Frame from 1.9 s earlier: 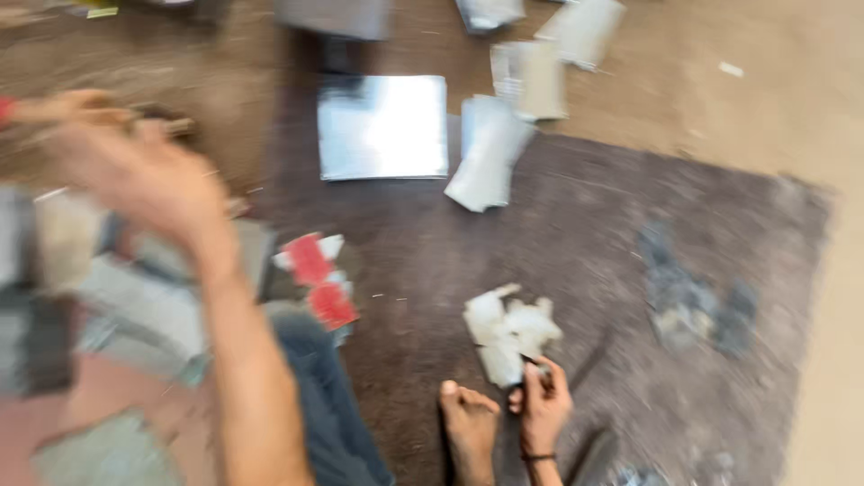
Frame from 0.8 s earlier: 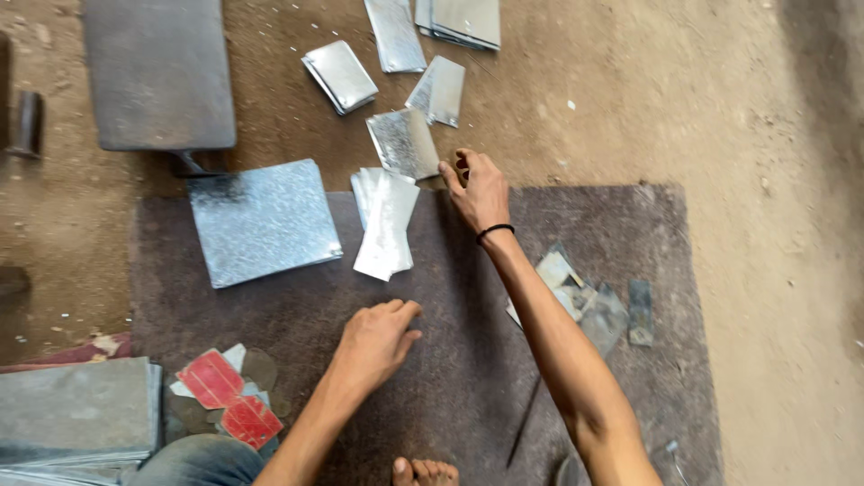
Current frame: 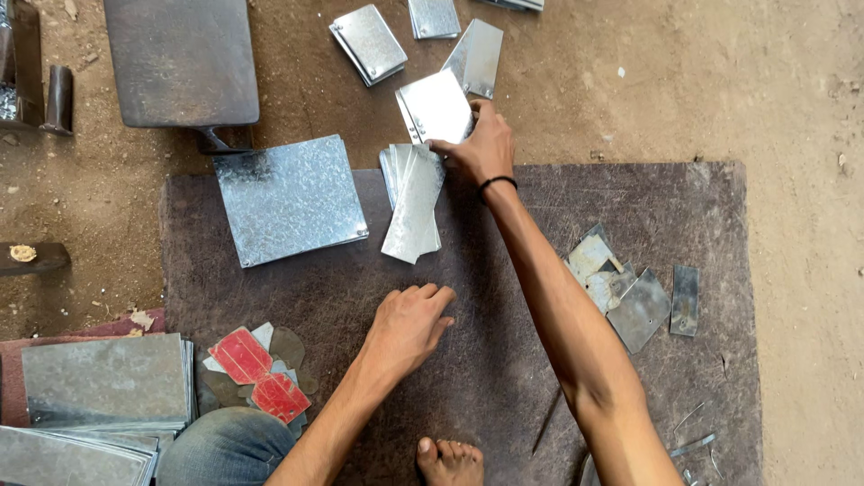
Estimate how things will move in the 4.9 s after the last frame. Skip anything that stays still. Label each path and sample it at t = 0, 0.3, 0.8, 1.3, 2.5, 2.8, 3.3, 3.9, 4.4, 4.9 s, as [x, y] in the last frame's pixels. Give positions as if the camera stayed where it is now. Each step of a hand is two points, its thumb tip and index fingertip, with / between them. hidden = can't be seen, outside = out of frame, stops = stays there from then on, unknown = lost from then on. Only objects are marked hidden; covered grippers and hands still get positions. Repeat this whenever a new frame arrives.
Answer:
small rectangular metal plate: [436, 108] [435, 102] [501, 157] [457, 296] [483, 282] stops
red double-tag template: [261, 377] [261, 377] [261, 377] [261, 377] [261, 377] [267, 353] [303, 295] [328, 296] stops
shiny lobed metal template: hidden hidden hidden hidden hidden [288, 380] [278, 341] hidden hidden [320, 352]
left hand: [450, 320]/[446, 300] [449, 324]/[446, 303] [445, 285]/[431, 265] [449, 303]/[442, 289] [96, 223]/[101, 219] [49, 241]/[62, 238] [55, 244]/[60, 241] [47, 250]/[55, 255] [43, 251]/[48, 256] [275, 257]/[274, 251]
right hand: [423, 140]/[470, 103] [429, 135]/[457, 107] [517, 147]/[509, 123] [531, 301]/[543, 265] [335, 401]/[319, 370] [297, 400]/[296, 339] [295, 361]/[291, 321] [240, 356]/[221, 330] [233, 347]/[228, 313] [453, 375]/[451, 341]

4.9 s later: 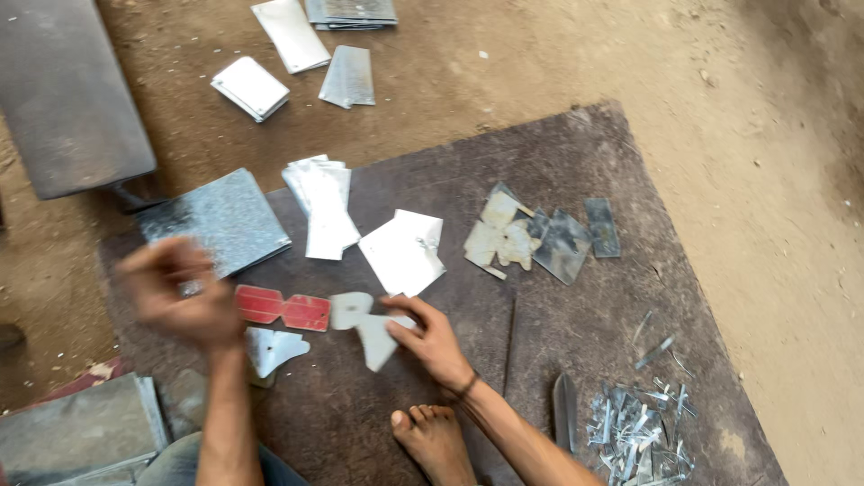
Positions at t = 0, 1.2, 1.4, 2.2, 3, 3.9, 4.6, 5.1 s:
small rectangular metal plate: [406, 261] [406, 261] [430, 255] [406, 370] [417, 376] [416, 377] [415, 377] [403, 377]
gray spade-shaped template: [370, 327] [462, 374] [458, 372] [420, 370] [419, 380] [420, 381] [416, 382] [404, 387]
left hand: [197, 261]/[195, 256] [403, 273]/[384, 274] [434, 283]/[388, 249] [409, 395]/[397, 372] [403, 414]/[393, 378] [404, 419]/[389, 379] [414, 368]/[403, 349] [394, 374]/[382, 363]
right hand: [385, 325]/[380, 301] [468, 389]/[467, 375] [466, 388]/[466, 374] [434, 386]/[439, 367] [449, 395]/[447, 380] [447, 398]/[444, 383] [442, 396]/[442, 379] [500, 376]/[525, 359]

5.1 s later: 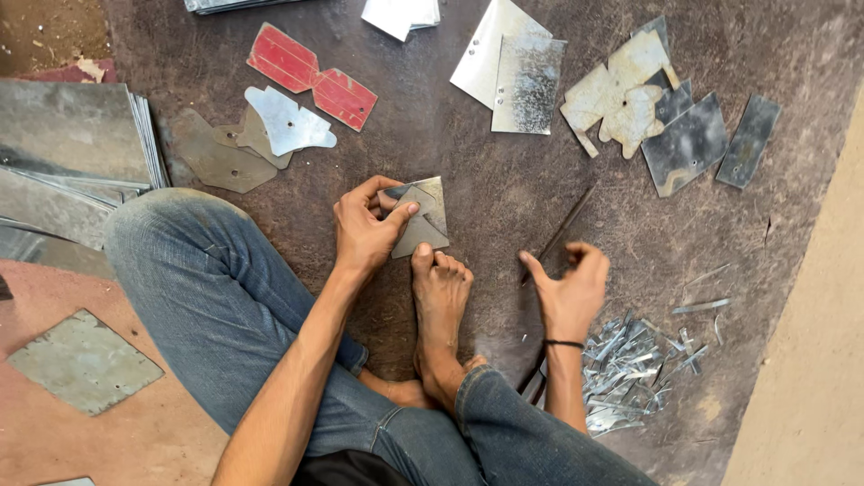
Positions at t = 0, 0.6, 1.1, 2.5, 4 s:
thin dark metal scribe: [560, 231] [491, 255] [479, 251] [478, 243] [509, 260]
left hand: [412, 206]/[402, 189] [416, 228]/[410, 193] [411, 242]/[403, 202] [407, 195]/[405, 192] [403, 176]/[401, 169]
right hand: [525, 255]/[561, 249] [452, 224]/[464, 234] [437, 218]/[448, 228] [443, 211]/[456, 223] [451, 223]/[470, 237]

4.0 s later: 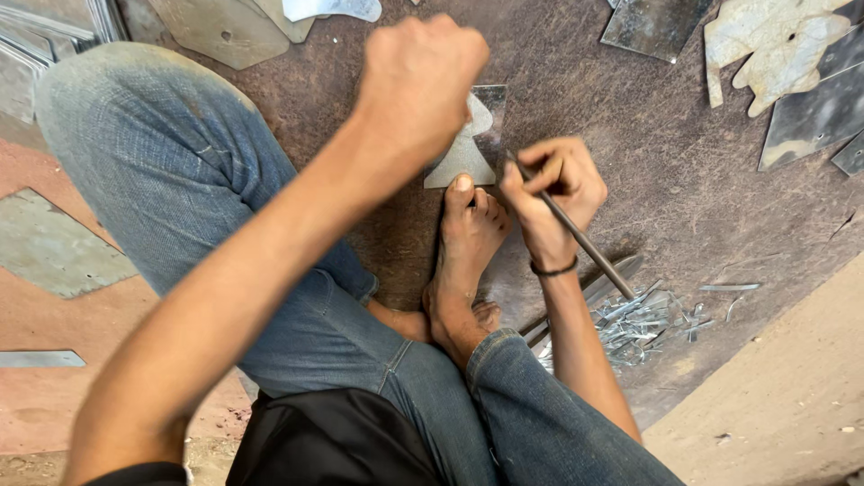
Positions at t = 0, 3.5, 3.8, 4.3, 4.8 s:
small rectangular metal plate: [479, 128] [486, 140] [487, 88] outside outside
small rectangular metal plate: [653, 24] [653, 24] [653, 24] [650, 31] [530, 146]
gray spade-shaped template: [463, 143] [473, 152] [480, 94] [501, 34] [504, 144]
thin dark metal scribe: [570, 227] [636, 171] stops
left hand: [457, 83]/[458, 74] [473, 111]/[489, 64] [463, 75]/[480, 24] [514, 14]/outside [486, 168]/[477, 135]
right hand: [506, 161]/[526, 184] [601, 164]/[659, 153] [639, 82]/[705, 67] [649, 78]/[667, 47] [532, 175]/[543, 145]

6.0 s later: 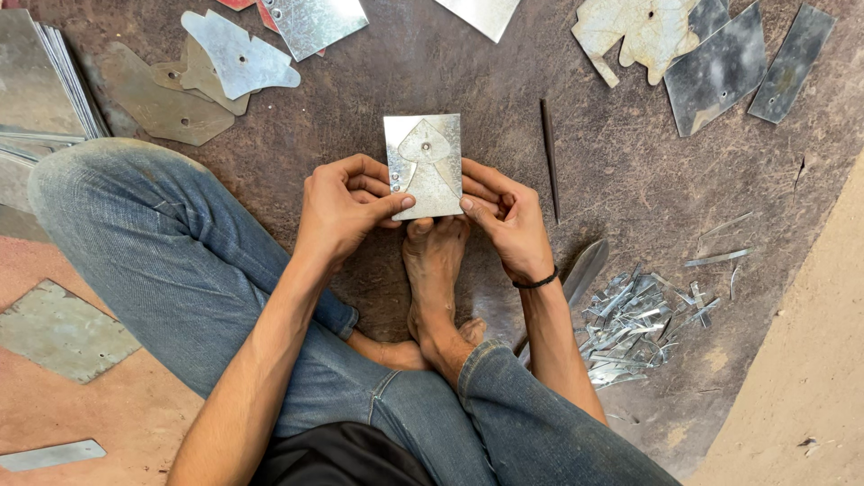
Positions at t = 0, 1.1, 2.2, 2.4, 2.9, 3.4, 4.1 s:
small rectangular metal plate: [424, 166] [425, 168] [397, 149] [396, 164] [390, 149] stops
gray spade-shaped template: [427, 171] [425, 173] [402, 160] [397, 174] [389, 154] stops
thin dark metal scribe: [549, 159] [549, 159] [549, 159] [549, 159] [512, 184] [475, 186] [444, 130]
left hand: [408, 198]/[394, 182] [409, 199]/[392, 185] [394, 138]/[387, 121] [389, 153]/[383, 139] [387, 167]/[377, 128] [389, 186]/[377, 132] [375, 176]/[372, 115]
right hand: [460, 202]/[459, 160] [462, 210]/[459, 159] [469, 175]/[471, 129] [522, 195]/[561, 171] [455, 174]/[474, 179] [415, 155]/[432, 165] [387, 123]/[403, 123]

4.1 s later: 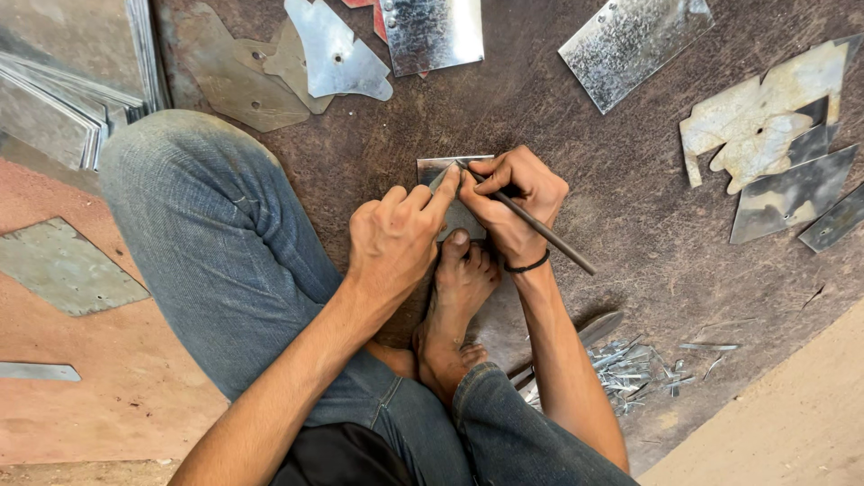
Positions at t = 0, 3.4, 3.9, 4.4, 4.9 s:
small rectangular metal plate: [454, 193] [454, 193] [454, 193] [454, 193] [475, 116]
thin dark metal scribe: [528, 219] [448, 274] [471, 282] [467, 316] [623, 223]
left hand: [435, 220]/[453, 164] [454, 171]/[444, 144] [461, 161]/[449, 145] unknown
right hand: [465, 178]/[481, 183] [428, 209]/[436, 227] [441, 222]/[454, 242] [423, 265]/[443, 279] [585, 232]/[663, 225]

